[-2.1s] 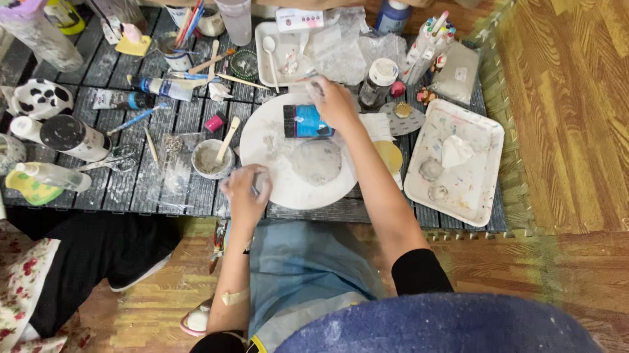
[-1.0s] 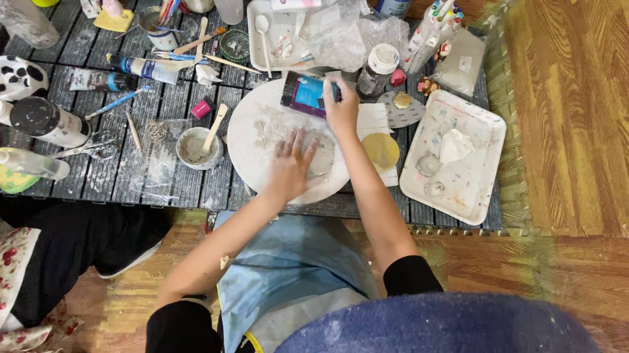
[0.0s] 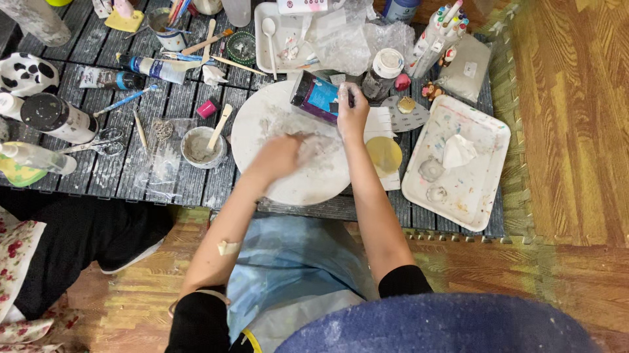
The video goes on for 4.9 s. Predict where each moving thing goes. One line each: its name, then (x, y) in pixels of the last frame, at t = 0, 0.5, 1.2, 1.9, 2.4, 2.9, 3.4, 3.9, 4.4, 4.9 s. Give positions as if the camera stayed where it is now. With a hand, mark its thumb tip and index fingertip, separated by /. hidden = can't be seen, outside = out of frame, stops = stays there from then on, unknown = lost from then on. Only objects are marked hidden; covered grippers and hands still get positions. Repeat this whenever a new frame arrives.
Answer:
paint jar with blue label and black lid: (318, 97) (319, 98) (319, 99) (317, 98) (316, 100) (320, 95) (318, 96) (318, 96) (318, 98) (300, 103)
gray clay slab: (305, 149) (283, 132) (294, 145) (301, 139) (295, 144) (299, 140) (295, 146) (295, 140) (295, 147) (295, 153)
left hand: (310, 152)/(306, 142) (285, 140)/(282, 124) (311, 155)/(295, 121) (320, 136)/(328, 102) (267, 95)/(269, 80) (302, 118)/(288, 89) (288, 102)/(275, 85) (295, 106)/(285, 90) (304, 131)/(286, 97) (284, 105)/(273, 83)
right hand: (343, 86)/(340, 88) (343, 87)/(340, 91) (344, 89)/(341, 91) (342, 86)/(339, 86) (344, 87)/(340, 86) (347, 88)/(344, 87) (348, 89)/(344, 88) (350, 90)/(345, 90) (348, 90)/(343, 90) (296, 119)/(311, 88)

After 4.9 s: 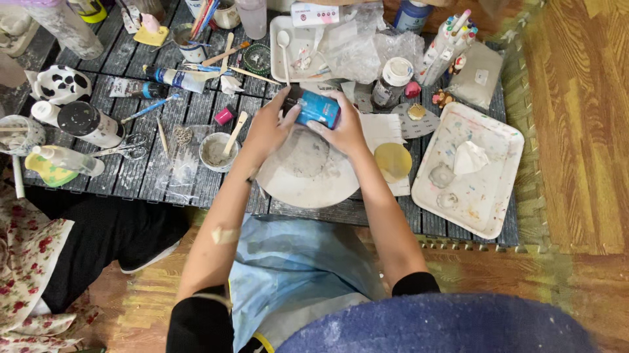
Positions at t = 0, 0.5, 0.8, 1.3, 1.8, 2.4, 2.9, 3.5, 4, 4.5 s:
paint jar with blue label and black lid: (313, 108) (306, 152) (312, 156) (315, 151) (315, 150) (334, 166) (320, 169) (321, 136) (322, 181) (324, 178)
left hand: (297, 110)/(287, 89) (295, 166)/(278, 138) (291, 178)/(271, 152) (297, 197)/(286, 176) (295, 199)/(295, 185) (311, 206)/(307, 188) (322, 208)/(296, 191) (322, 207)/(303, 192) (318, 208)/(293, 190) (319, 208)/(291, 190)
right hand: (308, 123)/(323, 94) (300, 123)/(304, 107) (286, 126)/(293, 115) (296, 120)/(304, 96) (309, 122)/(316, 120) (313, 154)/(334, 143) (299, 155)/(301, 139) (303, 81)/(308, 69) (306, 159)/(314, 148) (322, 197)/(327, 152)

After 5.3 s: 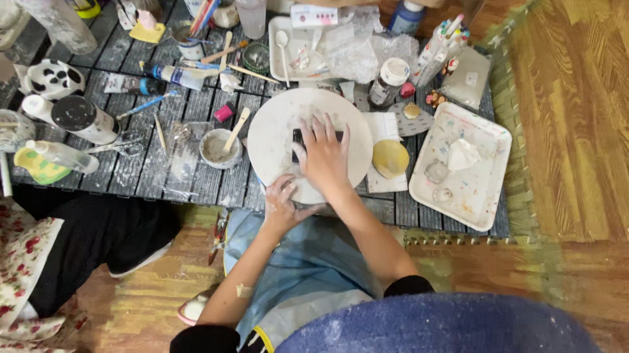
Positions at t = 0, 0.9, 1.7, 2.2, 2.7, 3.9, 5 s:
paint jar with blue label and black lid: (317, 146) (318, 161) (338, 131) (344, 114) (342, 134) (339, 129) (315, 130)
left hand: (320, 206)/(295, 186) (318, 205)/(291, 188) (314, 202)/(298, 185) (313, 202)/(302, 188) (305, 199)/(294, 184) (293, 196)/(288, 180) (291, 197)/(282, 182)
right hand: (295, 148)/(304, 124) (305, 180)/(309, 141) (334, 107)/(340, 91) (346, 77)/(352, 63) (318, 150)/(324, 107) (309, 133)/(329, 104) (297, 95)/(292, 64)

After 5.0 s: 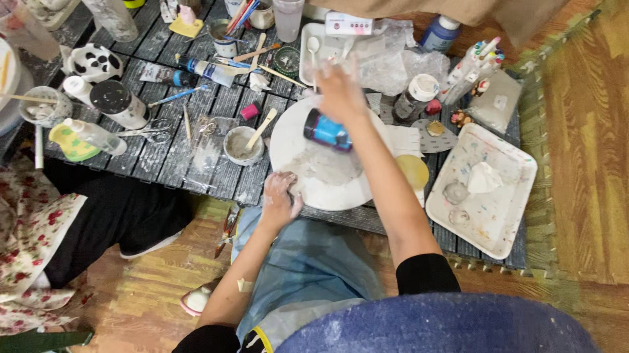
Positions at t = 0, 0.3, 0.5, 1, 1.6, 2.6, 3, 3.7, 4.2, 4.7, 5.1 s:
paint jar with blue label and black lid: (329, 130) (316, 146) (316, 156) (338, 132) (347, 132) (344, 131) (331, 160) (384, 128) (381, 136) (386, 134) (392, 135)
left hand: (299, 194)/(293, 178) (297, 191)/(289, 177) (299, 191)/(289, 181) (295, 190)/(290, 179) (294, 189)/(290, 177) (293, 191)/(288, 177) (294, 204)/(289, 179) (346, 185)/(327, 141) (318, 180)/(322, 151) (322, 182)/(325, 148) (327, 183)/(334, 158)
right hand: (315, 96)/(312, 65) (287, 138)/(284, 108) (286, 167)/(278, 134) (313, 135)/(324, 96) (318, 130)/(335, 98) (318, 129)/(330, 106) (285, 184)/(296, 148) (390, 124)/(410, 107) (393, 132)/(408, 117) (397, 132)/(411, 118) (408, 131)/(421, 122)

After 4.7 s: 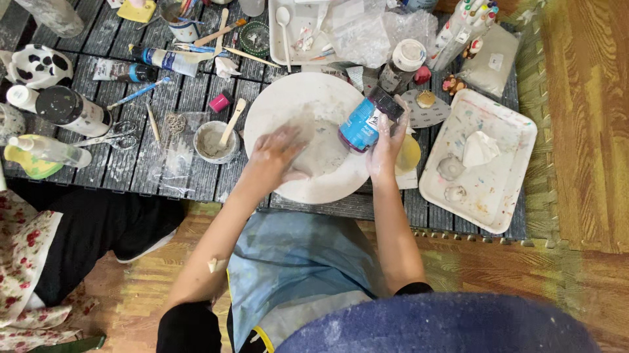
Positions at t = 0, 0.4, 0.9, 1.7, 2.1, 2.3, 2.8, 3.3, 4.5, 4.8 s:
gray clay slab: (316, 147) (319, 146) (320, 146) (315, 123) (286, 102) (290, 118) (289, 127) stops
flat wooden stirring stick: (232, 123) (232, 123) (232, 123) (232, 123) (232, 123) (232, 123) (219, 116) (213, 110) stops
left hand: (304, 179)/(305, 142) (310, 179)/(316, 152) (313, 169)/(320, 151) (305, 126)/(308, 120) (282, 112)/(279, 93) (284, 125)/(284, 106) (275, 115)/(252, 79) (313, 130)/(310, 102) (340, 142)/(334, 136) (337, 139)/(338, 133)
right hand: (382, 118)/(396, 99) (394, 114)/(409, 102) (395, 115)/(410, 104) (397, 115)/(409, 104) (399, 116)/(412, 108) (402, 116)/(413, 115) (403, 118)/(412, 116) (399, 119)/(412, 115) stops

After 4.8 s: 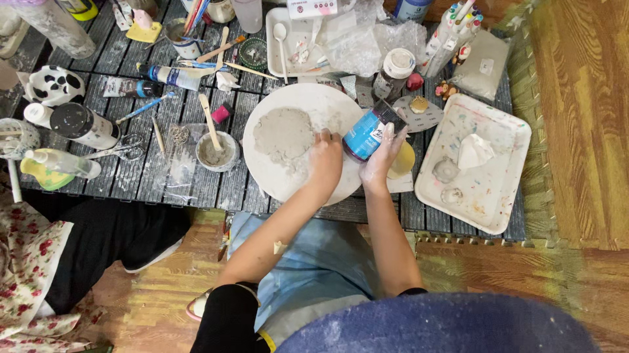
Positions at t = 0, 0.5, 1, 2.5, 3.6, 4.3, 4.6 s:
paint jar with blue label and black lid: (372, 130) (375, 136) (377, 137) (450, 128) (425, 106) stops
gray clay slab: (283, 134) (283, 134) (283, 134) (320, 155) (312, 164) stops
left hand: (332, 147)/(332, 141) (318, 168)/(320, 159) (210, 155)/(200, 144) (335, 166)/(330, 136) (324, 147)/(318, 121) (245, 136)/(274, 121) (268, 132)/(285, 123)
right hand: (391, 127)/(402, 118) (395, 131)/(401, 117) (399, 134)/(406, 123) (443, 126)/(485, 114) (422, 112)/(461, 93) (340, 115)/(332, 124) (349, 109)/(343, 123)

